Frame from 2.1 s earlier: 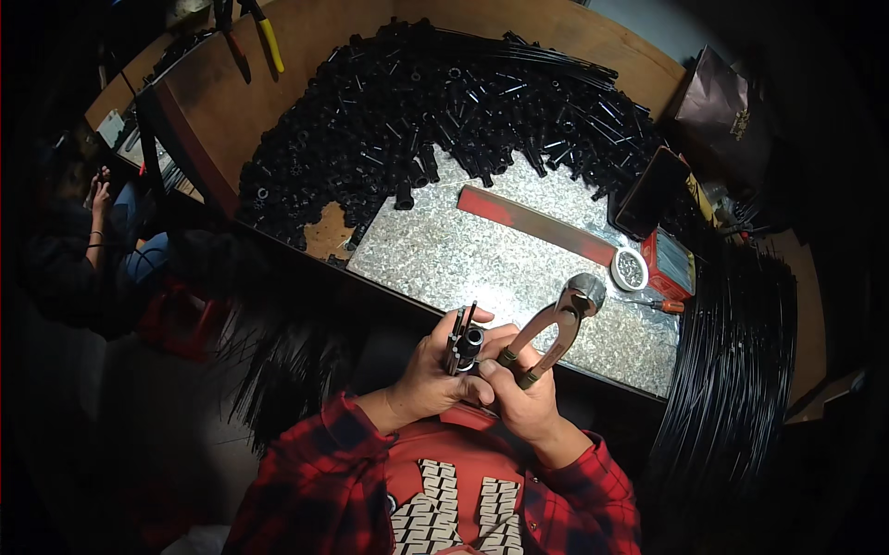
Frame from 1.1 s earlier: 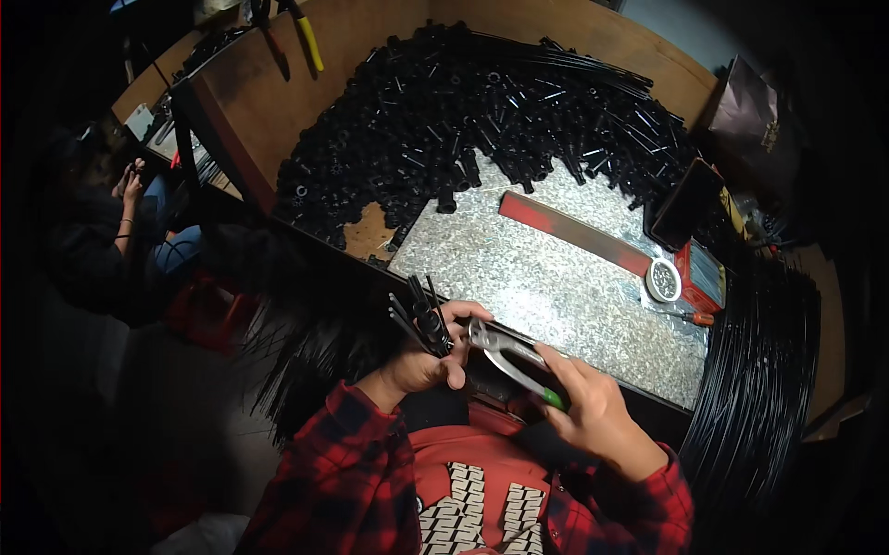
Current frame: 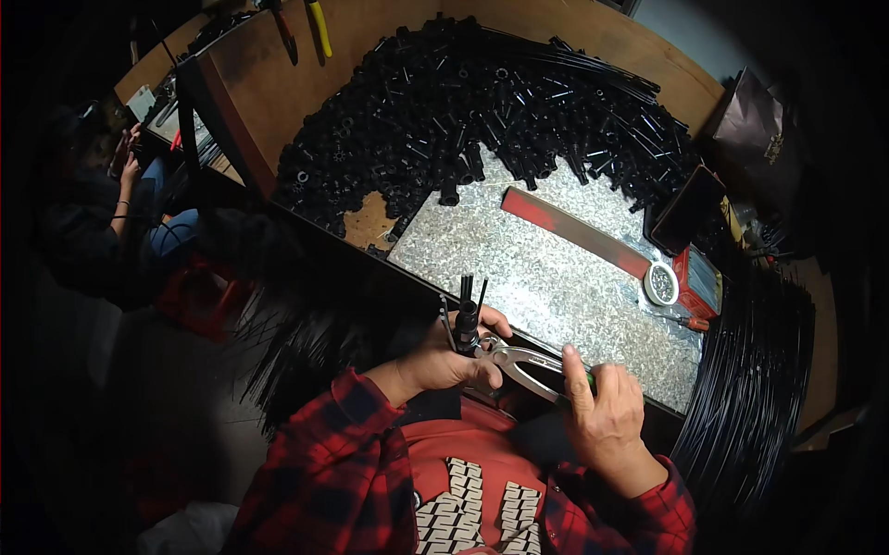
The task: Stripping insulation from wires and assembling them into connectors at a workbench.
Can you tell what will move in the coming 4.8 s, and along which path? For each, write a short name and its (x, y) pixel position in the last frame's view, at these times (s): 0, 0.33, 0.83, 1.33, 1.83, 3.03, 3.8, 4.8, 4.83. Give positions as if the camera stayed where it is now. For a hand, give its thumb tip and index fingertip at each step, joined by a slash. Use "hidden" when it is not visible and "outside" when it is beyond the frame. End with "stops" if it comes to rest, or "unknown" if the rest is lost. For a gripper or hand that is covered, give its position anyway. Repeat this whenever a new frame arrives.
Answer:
green-handled metal pincers: (535, 370) (521, 374) (511, 376) (515, 386) (526, 358) (586, 330) stops
bundle of black ribs with plastic runner: (465, 322) (457, 320) (450, 325) (453, 332) (433, 312) (540, 369) (584, 337) (593, 313) (595, 313)
left hand: (493, 391)/(506, 335) (501, 385)/(494, 330) (496, 386)/(488, 326) (495, 390)/(488, 346) (464, 352)/(472, 311) (540, 341)/(541, 284) (613, 314)/(610, 301) (359, 205)/(357, 205) (359, 205)/(358, 205)
right hand: (579, 385)/(572, 346) (569, 401)/(560, 352) (572, 404)/(560, 352) (577, 419)/(560, 373) (558, 407)/(566, 350) (507, 401)/(523, 393) (584, 337)/(594, 329) (599, 301)/(600, 293) (600, 301)/(601, 294)

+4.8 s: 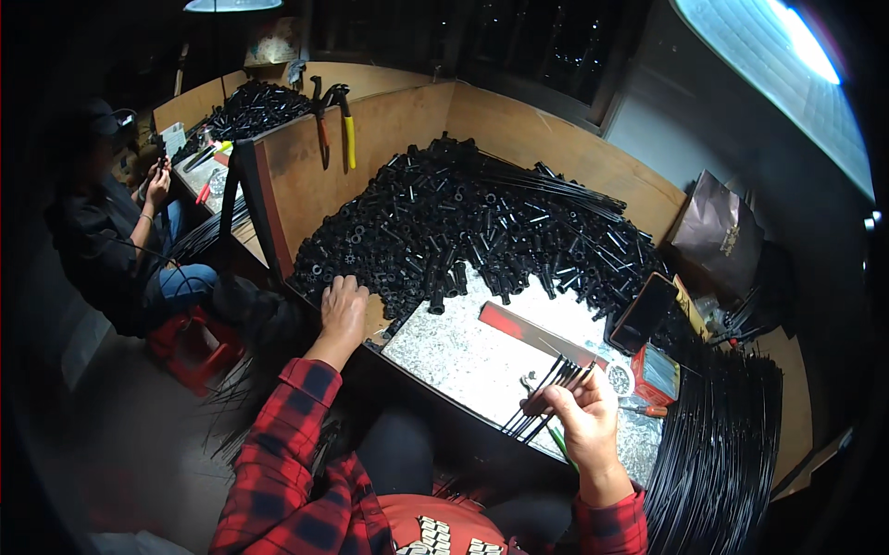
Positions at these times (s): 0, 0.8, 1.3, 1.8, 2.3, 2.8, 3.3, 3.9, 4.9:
bundle of black ribs with plastic runner: (547, 398) (538, 398) (523, 400) (517, 400) (517, 406) (518, 411) (513, 423) (508, 401) (493, 403)
small round black plastic cap: hidden (488, 311) (527, 338) (531, 343) (536, 354) (538, 363) (528, 390) (515, 358) (503, 381)
left hand: (363, 302)/(361, 301) (485, 318)/(490, 303) (517, 344)/(534, 327) (524, 361)/(535, 339) (524, 358)/(535, 344) (520, 362)/(532, 350) (520, 398)/(542, 380) (519, 381)/(521, 343) (507, 400)/(514, 374)
right hand: (551, 389)/(553, 384) (542, 388)/(548, 380) (526, 382)/(527, 365) (519, 386)/(522, 374) (521, 384)/(511, 375) (519, 387)/(514, 390) (510, 417)/(508, 416) (509, 393)/(515, 398) (487, 408)/(499, 412)

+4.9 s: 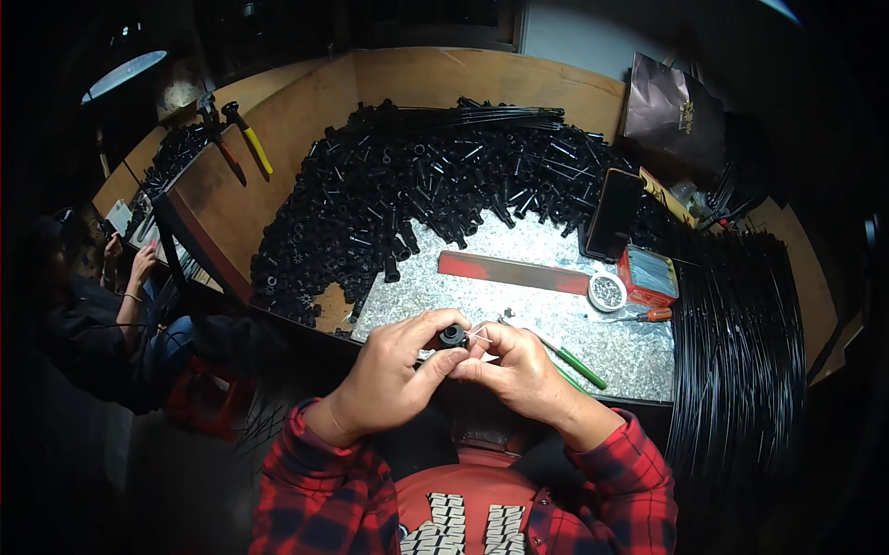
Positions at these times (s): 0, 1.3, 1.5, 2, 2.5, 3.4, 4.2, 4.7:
green-handled metal pincers: (556, 351) (505, 360) (506, 357) (496, 381) (483, 438) (478, 416) (590, 278) (582, 272)
bundle of black ribs with plastic runner: (456, 361) (426, 383) (434, 386) (437, 386) (432, 408) (435, 407) (430, 410) (431, 416)
small round black plastic cap: (453, 336) (425, 370) (430, 374) (432, 375) (429, 399) (432, 398) (430, 401) (432, 408)
left hand: (464, 354)/(463, 324) (457, 373)/(436, 362) (477, 398)/(442, 354) (484, 392)/(454, 367) (459, 444)/(457, 407) (465, 447)/(463, 396) (467, 444)/(456, 370) (468, 455)/(454, 375)
right hand: (455, 367)/(472, 366) (551, 373)/(569, 357) (553, 355)/(567, 332) (552, 385)/(568, 382) (519, 484)/(518, 455) (539, 444)/(512, 410) (612, 306)/(614, 301) (609, 290)/(616, 285)

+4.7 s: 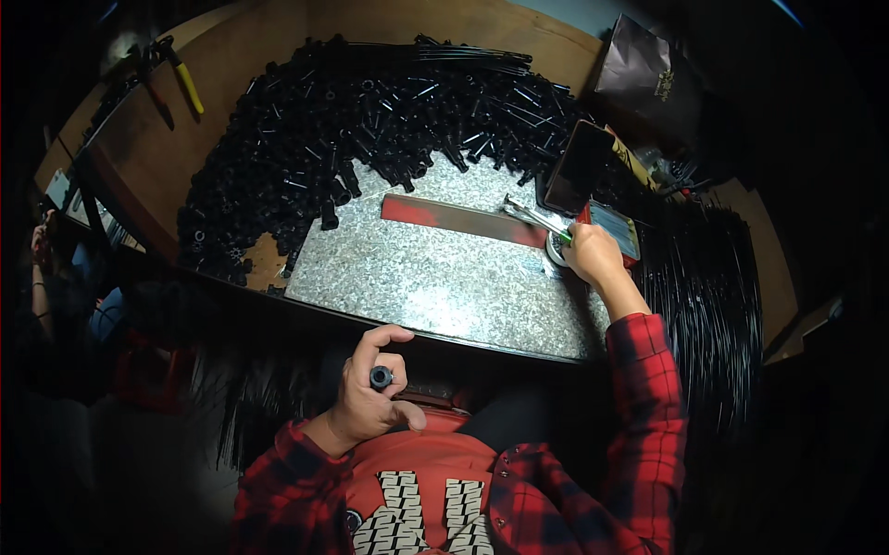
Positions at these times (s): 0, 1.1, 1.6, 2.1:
green-handled metal pincers: (545, 223) (387, 351) (394, 356) (392, 375)
left hand: (425, 431)/(403, 336) (434, 424)/(421, 362) (422, 428)/(415, 351) (430, 433)/(414, 341)
right hand: (569, 245)/(576, 241) (418, 376)/(421, 363) (415, 378)/(421, 366) (418, 388)/(417, 373)

